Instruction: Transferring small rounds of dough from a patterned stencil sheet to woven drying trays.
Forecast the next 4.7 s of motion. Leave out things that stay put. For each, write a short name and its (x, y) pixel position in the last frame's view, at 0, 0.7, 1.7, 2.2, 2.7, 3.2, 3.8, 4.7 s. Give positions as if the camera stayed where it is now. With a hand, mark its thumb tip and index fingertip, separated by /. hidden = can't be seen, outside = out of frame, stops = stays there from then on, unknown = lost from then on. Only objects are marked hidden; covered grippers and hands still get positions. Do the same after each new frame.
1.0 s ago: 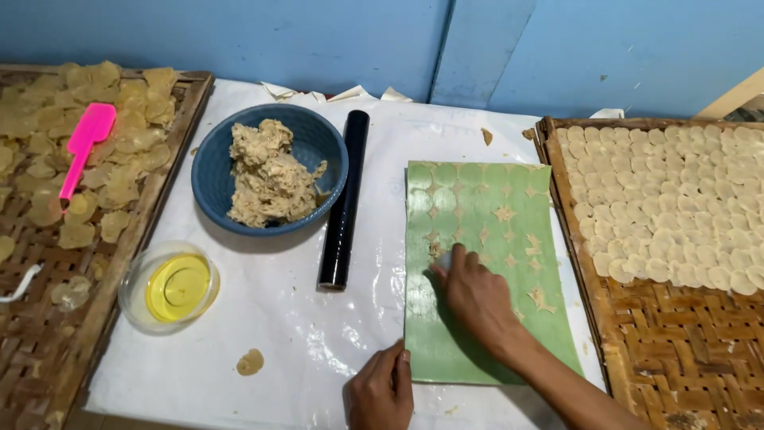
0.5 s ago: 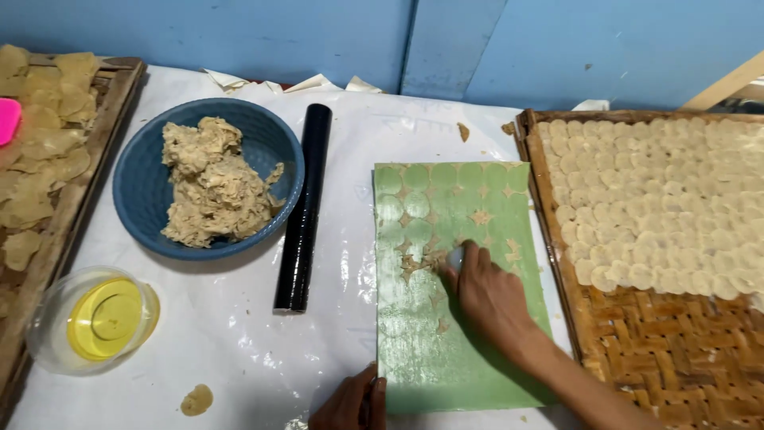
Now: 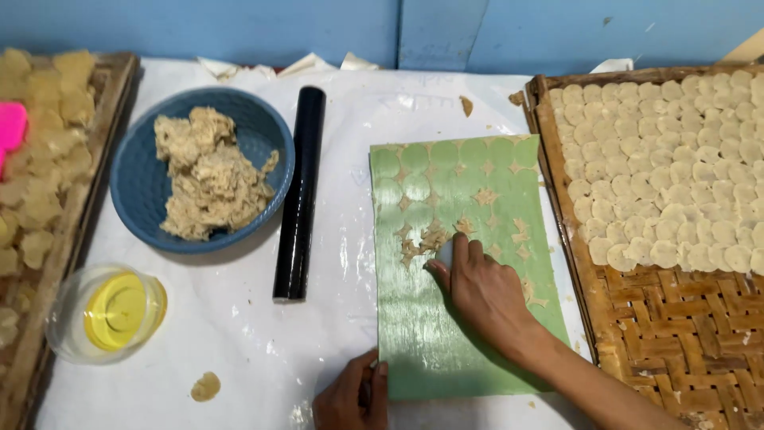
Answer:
green plastic sheet: (462, 265) (454, 256) (456, 267) (450, 272) (471, 276) (463, 261) (465, 259) (452, 288)
small pale round dough cutter: (445, 253) (499, 257) (490, 219) (519, 273) (513, 238) (501, 194) (509, 263) (495, 268)
left hand: (382, 370)/(377, 355) (390, 361)/(373, 324) (402, 375)/(375, 322) (395, 369)/(371, 319) (400, 376)/(376, 322) (399, 375)/(372, 322) (402, 374)/(378, 321) (353, 374)/(350, 339)
right hand: (431, 267)/(459, 258) (489, 268)/(514, 248) (484, 231)/(495, 205) (500, 276)/(527, 257) (495, 231)/(525, 237) (488, 206)/(512, 199) (490, 266)/(515, 260) (485, 280)/(503, 256)

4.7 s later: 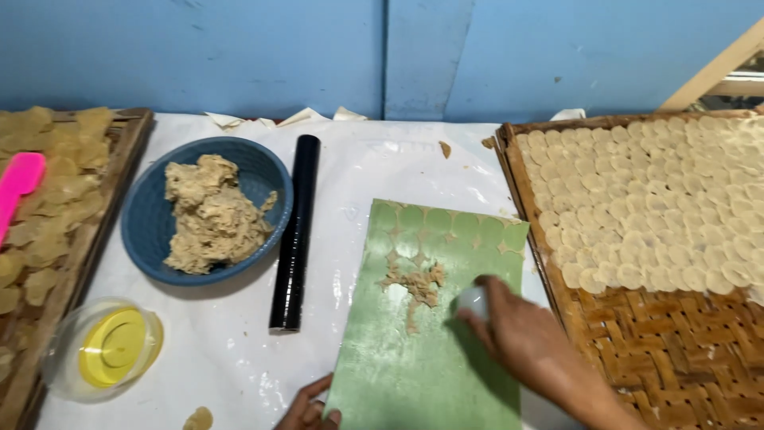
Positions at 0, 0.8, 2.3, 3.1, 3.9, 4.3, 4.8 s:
green plastic sheet: (433, 327) (417, 329) (435, 326) stops
small pale round dough cutter: (472, 302) (525, 242) (392, 238) (419, 257) (457, 230) (435, 228) (390, 244)
left hand: (335, 419)/(332, 382) (310, 408)/(313, 369) (336, 411)/(331, 368) (340, 410)/(337, 367) stops
right hand: (463, 313)/(478, 291) (513, 245)/(538, 243) (383, 251)/(400, 235) (417, 274)/(423, 247) (448, 236)/(465, 231) (426, 237)/(440, 228) (382, 255)/(391, 231)

